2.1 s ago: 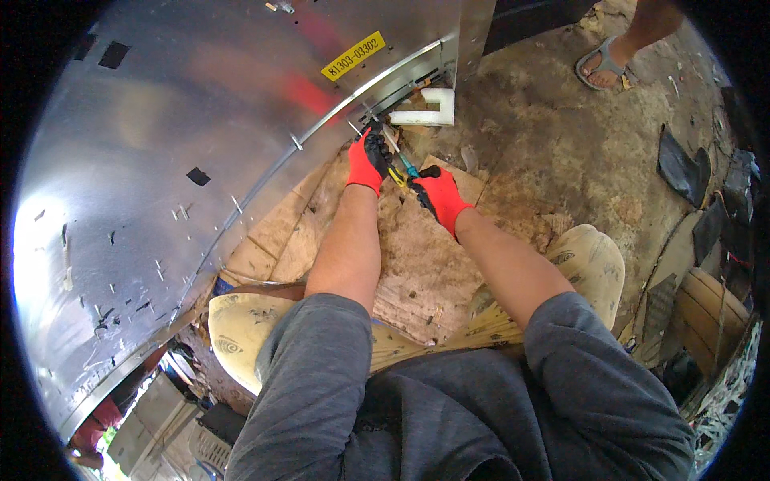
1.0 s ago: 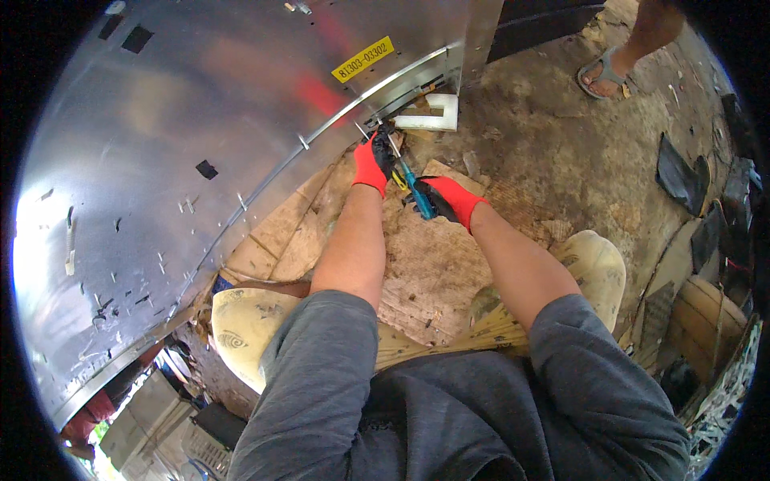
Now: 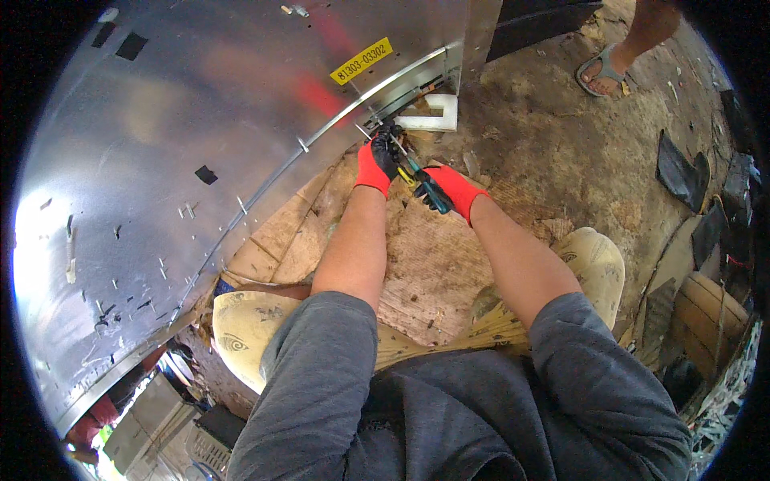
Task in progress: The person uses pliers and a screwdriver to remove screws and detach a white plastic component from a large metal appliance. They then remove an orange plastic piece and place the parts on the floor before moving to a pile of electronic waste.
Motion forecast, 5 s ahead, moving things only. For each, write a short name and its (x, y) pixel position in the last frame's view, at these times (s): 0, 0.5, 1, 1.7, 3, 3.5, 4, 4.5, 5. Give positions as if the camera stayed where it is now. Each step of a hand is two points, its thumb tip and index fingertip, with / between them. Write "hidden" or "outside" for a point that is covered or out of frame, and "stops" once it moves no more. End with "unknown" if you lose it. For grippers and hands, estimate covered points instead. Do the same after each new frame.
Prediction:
teal-handled screwdriver: (420, 174) (422, 180) (408, 153) (440, 156) (435, 160) (434, 163) stops
yellow-handled pliers: (405, 176) (406, 170) (404, 157) (409, 160) (417, 153) (419, 165) (417, 161) (412, 163) (418, 161)
left hand: (384, 127)/(391, 128) (382, 125)/(389, 128) (376, 114)/(384, 119) (378, 126)/(387, 121) (396, 114)/(399, 117) (411, 117)/(416, 122) (403, 114)/(406, 121) stops
right hand: (417, 177)/(420, 179) (414, 174)/(421, 173) (415, 173)/(425, 156) (443, 156)/(439, 157) (438, 167)/(429, 156) (442, 160)/(432, 172) (432, 170)/(435, 175) (429, 169)/(436, 167) (432, 168)/(436, 167)

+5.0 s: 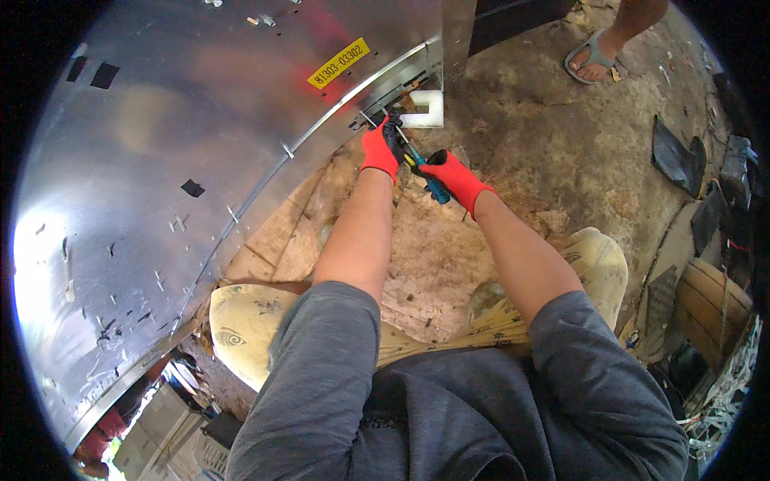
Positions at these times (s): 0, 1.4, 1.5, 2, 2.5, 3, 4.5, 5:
teal-handled screwdriver: (417, 159) (424, 162) (424, 162) (424, 160) (425, 157) (419, 158) (451, 145) (436, 147)
yellow-handled pliers: (408, 159) (408, 158) (409, 158) (408, 157) (406, 158) (407, 158) (404, 151) (421, 142)
left hand: (390, 112)/(393, 120) (393, 112)/(392, 115) (393, 111)/(392, 113) (393, 111)/(393, 114) (393, 109)/(390, 113) (387, 111)/(390, 114) (380, 118)/(387, 115) (402, 99)/(403, 102)
right hand: (421, 165)/(425, 164) (426, 168)/(423, 173) (425, 168)/(423, 173) (427, 166)/(422, 173) (430, 160)/(427, 166) (425, 167)/(424, 170) (454, 151)/(453, 152) (441, 148)/(434, 148)

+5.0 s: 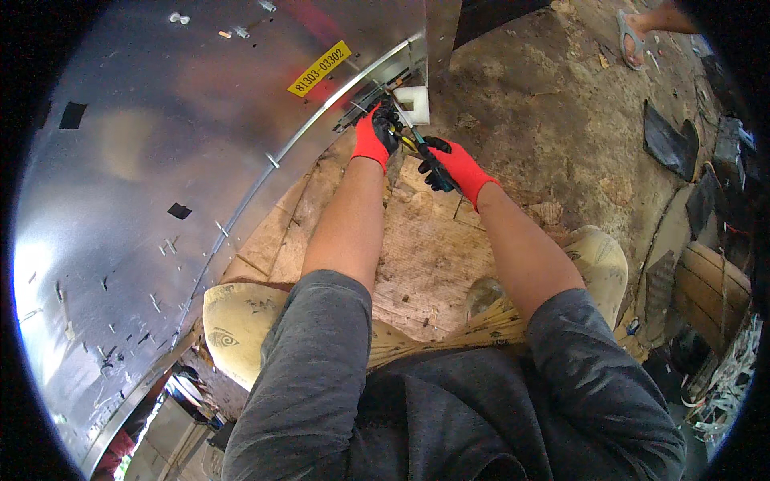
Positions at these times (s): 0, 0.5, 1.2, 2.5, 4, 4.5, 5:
teal-handled screwdriver: (422, 147) (427, 146) (425, 141) (429, 147) (423, 126) (426, 131) (452, 142)
yellow-handled pliers: (407, 142) (409, 142) (403, 143) (414, 141) (418, 129) (417, 127) (426, 123)
left hand: (384, 99)/(386, 102) (387, 100)/(387, 102) (387, 98)/(385, 102) (392, 95)/(398, 96) (388, 87)/(396, 89) (385, 91)/(394, 94) (385, 90)/(395, 86)
right hand: (428, 147)/(420, 147) (432, 149)/(425, 147) (431, 142)/(422, 156) (433, 149)/(436, 147) (428, 143)/(440, 132) (435, 144)/(444, 131) (452, 144)/(455, 145)

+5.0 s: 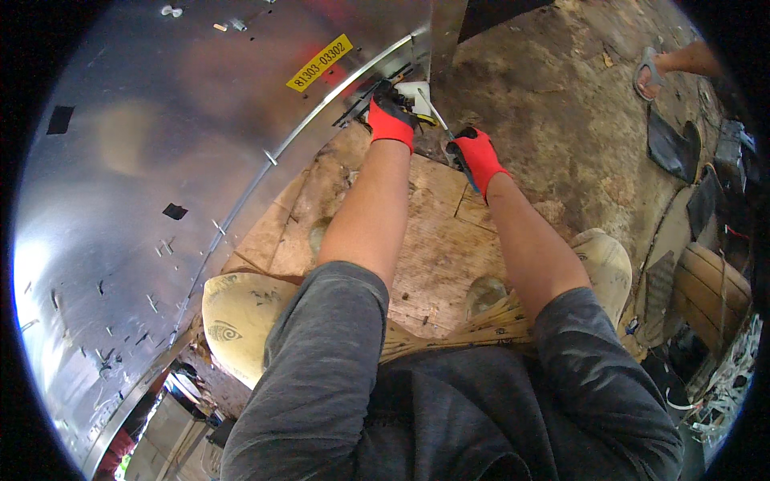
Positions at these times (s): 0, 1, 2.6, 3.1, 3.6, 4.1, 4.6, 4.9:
teal-handled screwdriver: (450, 137) (458, 146) (459, 147) (437, 124) (454, 175) stops
yellow-handled pliers: (422, 118) (418, 114) (418, 155) (395, 209) (388, 227) (379, 227) (378, 212) (380, 227)
grey metal bracket with black strip: (366, 99) (358, 99) (383, 107) stops
left hand: (380, 84)/(390, 81) (368, 79)/(382, 78) (399, 115)/(408, 114) (382, 170)/(395, 171) (373, 186)/(385, 183) (352, 187)/(370, 185) (346, 172)/(356, 175) (355, 178)/(360, 194)
right hand: (450, 139)/(452, 140) (461, 156)/(468, 155) (462, 159)/(474, 154) (431, 139)/(440, 126) (388, 151)/(395, 135) (386, 155)/(389, 139) (363, 151)/(366, 137) (402, 129)/(401, 89)

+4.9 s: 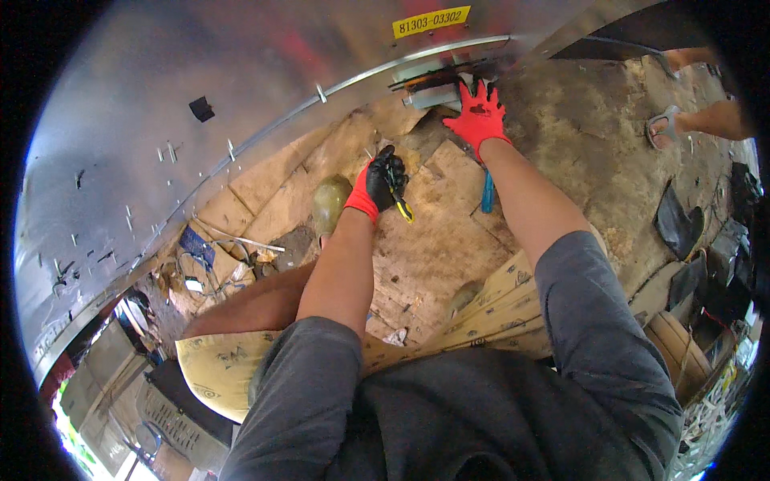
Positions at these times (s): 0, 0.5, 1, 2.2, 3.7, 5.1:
teal-handled screwdriver: (488, 186) (488, 186) (488, 186) (488, 186) (463, 134) (413, 152)
yellow-handled pliers: (399, 202) (397, 207) (411, 192) (379, 182) (361, 190) (336, 200)
white rectangular plastic frame: (460, 96) (458, 99) (453, 116) (497, 145) (448, 195) (448, 195)
grey metal bracket with black strip: (433, 94) (434, 95) (426, 100) (386, 146) (368, 158) (352, 171)
left hand: (391, 146)/(391, 163) (387, 151)/(390, 166) (398, 136)/(416, 145) (382, 137)/(385, 141) (366, 152)/(370, 152) (357, 158)/(346, 168)
right hand: (453, 117)/(466, 80) (458, 114)/(465, 74) (468, 146)/(480, 106) (504, 159)/(506, 138) (471, 161)/(474, 153) (440, 69)/(433, 69)

